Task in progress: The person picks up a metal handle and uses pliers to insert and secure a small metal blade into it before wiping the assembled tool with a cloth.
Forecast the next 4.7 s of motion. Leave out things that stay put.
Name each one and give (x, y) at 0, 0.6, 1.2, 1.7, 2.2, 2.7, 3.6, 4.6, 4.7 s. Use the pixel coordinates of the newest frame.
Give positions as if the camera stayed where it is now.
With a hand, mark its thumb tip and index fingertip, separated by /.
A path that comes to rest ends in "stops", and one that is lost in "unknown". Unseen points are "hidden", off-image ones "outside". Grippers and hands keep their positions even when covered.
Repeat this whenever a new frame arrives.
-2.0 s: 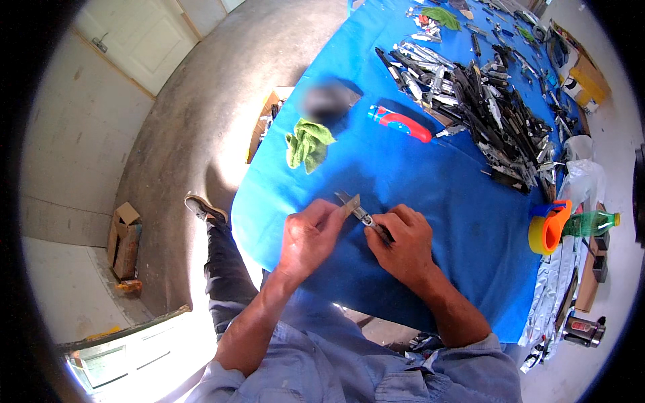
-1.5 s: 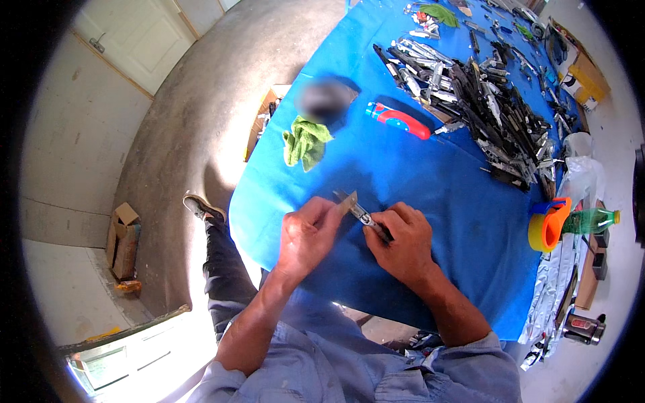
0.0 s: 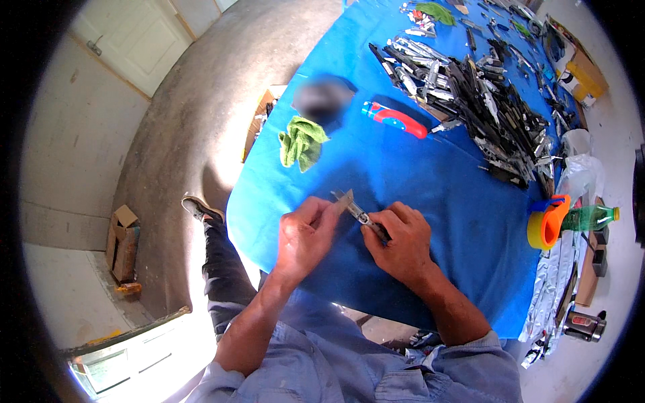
small flat metal blade: (344, 201) (349, 205) (351, 208) (346, 204) (354, 211) (345, 202) (350, 204) (354, 213) (335, 210)
left hand: (337, 209)/(334, 213) (340, 210)/(335, 215) (342, 211)/(336, 215) (342, 210)/(336, 215) (343, 214)/(338, 218) (339, 210)/(336, 214) (341, 209)/(338, 212) (339, 216)/(336, 220) (323, 217)/(322, 224)

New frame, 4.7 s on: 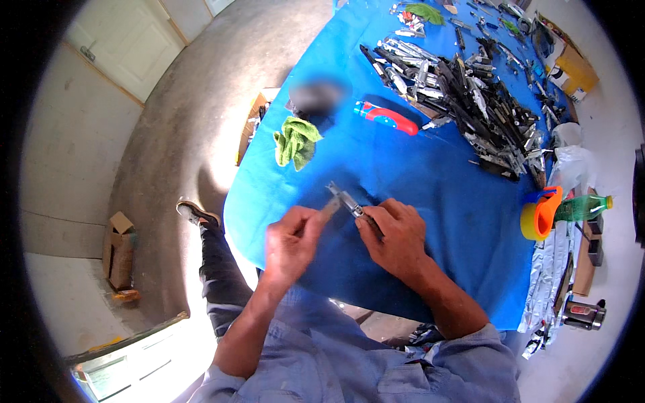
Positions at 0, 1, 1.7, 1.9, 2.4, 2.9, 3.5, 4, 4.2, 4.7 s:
slim silver and black metal handle: (357, 211) (362, 247) (326, 218) (326, 220) (323, 220) (318, 223) stops
small flat metal blade: (331, 208) (237, 241) (245, 243) (261, 234) (300, 215) stops
left hand: (319, 214)/(318, 221) (228, 249)/(235, 256) (236, 251)/(241, 257) (250, 243)/(253, 246) (292, 222)/(291, 227) (296, 223)/(295, 228) stops
right hand: (362, 221)/(368, 216) (372, 248)/(371, 234) (328, 230)/(348, 203) (321, 242)/(335, 228) (330, 236)/(335, 226) (327, 242)/(331, 227) (328, 243)/(333, 231) stops

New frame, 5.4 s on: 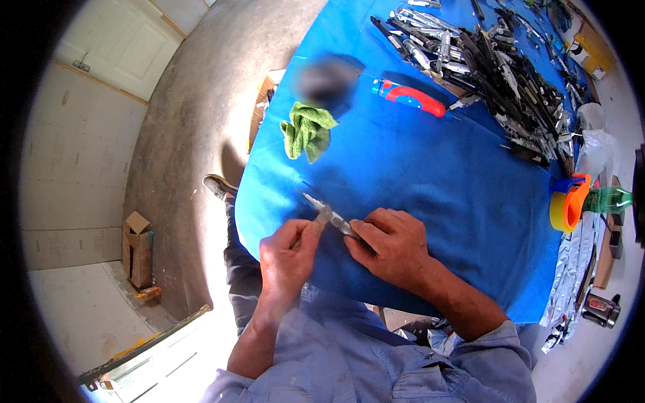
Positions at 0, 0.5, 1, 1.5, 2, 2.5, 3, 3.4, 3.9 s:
small flat metal blade: (322, 219) (325, 219) (327, 220) (324, 223) (313, 219) (319, 224) (313, 223) stops
left hand: (316, 223)/(314, 230) (318, 226)/(315, 232) (320, 225)/(318, 233) (316, 227)/(314, 233) (309, 226)/(307, 229) (313, 232)/(310, 228) (303, 232)/(301, 228) stops

